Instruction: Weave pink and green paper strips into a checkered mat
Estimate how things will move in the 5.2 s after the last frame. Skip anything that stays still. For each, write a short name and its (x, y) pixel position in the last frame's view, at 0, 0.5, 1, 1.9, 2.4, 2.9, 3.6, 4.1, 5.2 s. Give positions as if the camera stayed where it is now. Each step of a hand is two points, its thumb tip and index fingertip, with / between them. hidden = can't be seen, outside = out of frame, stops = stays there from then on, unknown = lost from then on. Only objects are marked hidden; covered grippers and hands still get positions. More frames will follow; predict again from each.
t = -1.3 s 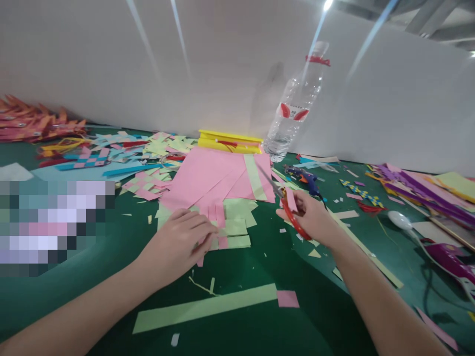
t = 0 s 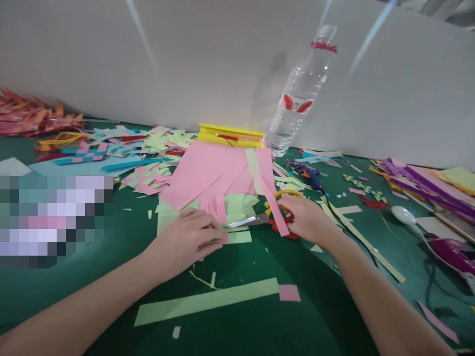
red and yellow handled scissors: (267, 219) (267, 219) (270, 217) (275, 214) (277, 212) (268, 219) (278, 213) (268, 220) (270, 220)
short pink paper strip: (275, 210) (275, 211) (280, 209) (282, 208) (284, 207) (269, 207) (281, 203) (269, 209) (273, 210)
right hand: (286, 221)/(274, 210) (288, 221)/(273, 212) (289, 218)/(277, 210) (295, 216)/(281, 208) (296, 214)/(284, 205) (290, 219)/(276, 210) (297, 215)/(286, 206) (290, 219)/(278, 211) (293, 218)/(277, 210)

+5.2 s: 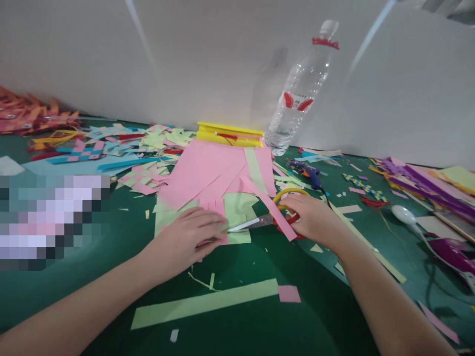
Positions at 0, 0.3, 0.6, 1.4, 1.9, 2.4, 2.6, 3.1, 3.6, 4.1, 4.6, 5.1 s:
red and yellow handled scissors: (270, 220) (271, 220) (268, 219) (275, 210) (284, 200) stops
short pink paper strip: (272, 210) (273, 211) (270, 210) (280, 203) (280, 189) (279, 184) stops
left hand: (221, 239)/(226, 243) (221, 239)/(224, 243) (221, 239)/(225, 243) (219, 238)/(224, 243) (205, 215)/(209, 212) (203, 215)/(210, 202) (213, 220)/(219, 201) (218, 223)/(221, 201) (215, 220)/(217, 221) (214, 238)/(227, 244) (204, 233)/(218, 246) (208, 234)/(219, 245)
right hand: (293, 217)/(277, 209) (294, 218)/(279, 212) (293, 217)/(277, 209) (291, 211)/(285, 203) (284, 207)/(290, 195) (291, 197)/(291, 197) (295, 194)/(293, 196) (300, 191)/(298, 194) (303, 189)/(301, 192) (319, 181)/(321, 172) (298, 171)/(318, 175) (302, 170)/(315, 175)

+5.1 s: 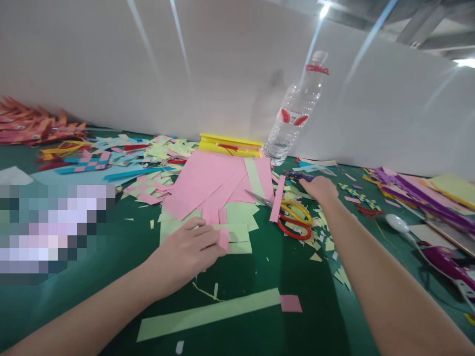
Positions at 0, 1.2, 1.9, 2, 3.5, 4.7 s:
blue hot glue gun: (303, 178) (254, 197) (252, 198) (252, 198) (252, 198) (313, 174)
right hand: (300, 180)/(313, 184) (265, 212)/(268, 195) (267, 209)/(263, 195) (267, 209)/(262, 195) (266, 210)/(262, 195) (307, 184)/(323, 178)

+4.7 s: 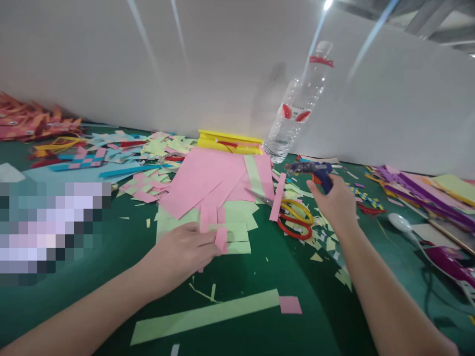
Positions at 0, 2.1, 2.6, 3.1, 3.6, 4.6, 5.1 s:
red and yellow handled scissors: (284, 211) (277, 212) (268, 225) (266, 225) (263, 221) (261, 216) (261, 213)
blue hot glue gun: (315, 172) (317, 184) stops
short pink paper strip: (278, 197) (271, 201) (266, 206) (264, 207) (262, 204) (261, 200) (261, 198)
right hand: (308, 182)/(325, 176) (283, 222)/(280, 208) (279, 231)/(271, 216) (279, 231)/(270, 216) (278, 226)/(267, 212) (276, 221)/(265, 207) (276, 219)/(265, 205)

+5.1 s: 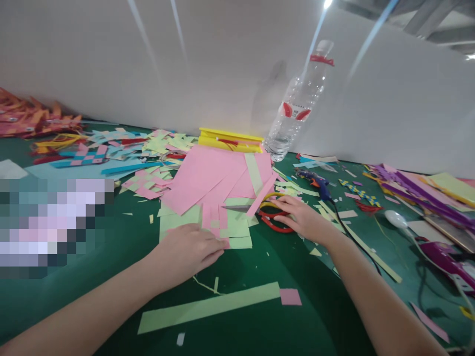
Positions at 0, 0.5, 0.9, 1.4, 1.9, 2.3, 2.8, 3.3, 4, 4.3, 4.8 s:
red and yellow handled scissors: (262, 209) (264, 200) (270, 198) (276, 200) stops
pink and green woven paper mat: (223, 227) (223, 227) (223, 227) (223, 227) (224, 230) (225, 232) (224, 230) (228, 235) (230, 236) stops
short pink paper strip: (262, 195) (263, 188) (270, 188) (274, 184) stops
left hand: (224, 245)/(225, 249) (223, 245)/(225, 249) (225, 246)/(225, 249) (217, 229)/(220, 220) (217, 233)/(220, 217) (214, 223)/(215, 203) (207, 215)/(205, 197) (210, 218)/(211, 203) (213, 219)/(214, 205) (218, 226)/(222, 219) (228, 242)/(233, 242)
right hand: (276, 215)/(266, 202) (276, 208)/(270, 194) (279, 206)/(279, 194) (247, 205)/(241, 195) (225, 205)/(225, 206) (225, 208)/(225, 210) (223, 206)/(224, 210) (222, 210)/(224, 213) (224, 213)/(225, 207) (226, 212)/(226, 208) (229, 213)/(228, 210)

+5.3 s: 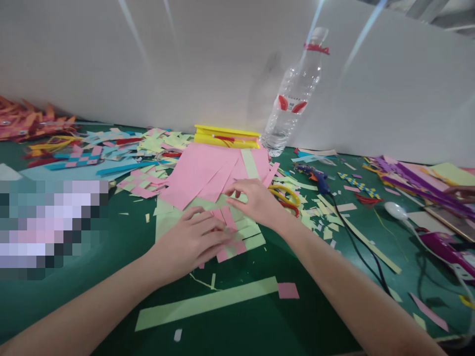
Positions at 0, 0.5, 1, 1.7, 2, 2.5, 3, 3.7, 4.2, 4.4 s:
left hand: (223, 242)/(231, 241) (222, 258)/(223, 252) (221, 234)/(228, 226) (223, 228)/(227, 214) (223, 229)/(225, 212) (221, 244)/(220, 247) (222, 250)/(211, 255) (220, 253)/(217, 256) (207, 216)/(208, 214) (208, 216)/(211, 207)
right hand: (228, 200)/(225, 200) (240, 232)/(237, 232) (242, 233)/(239, 232) (243, 233)/(239, 233) (243, 233)/(240, 233) (246, 228)/(241, 227) (251, 219)/(245, 223) (274, 197)/(266, 197) (315, 177)/(329, 175) (307, 178)/(330, 179)

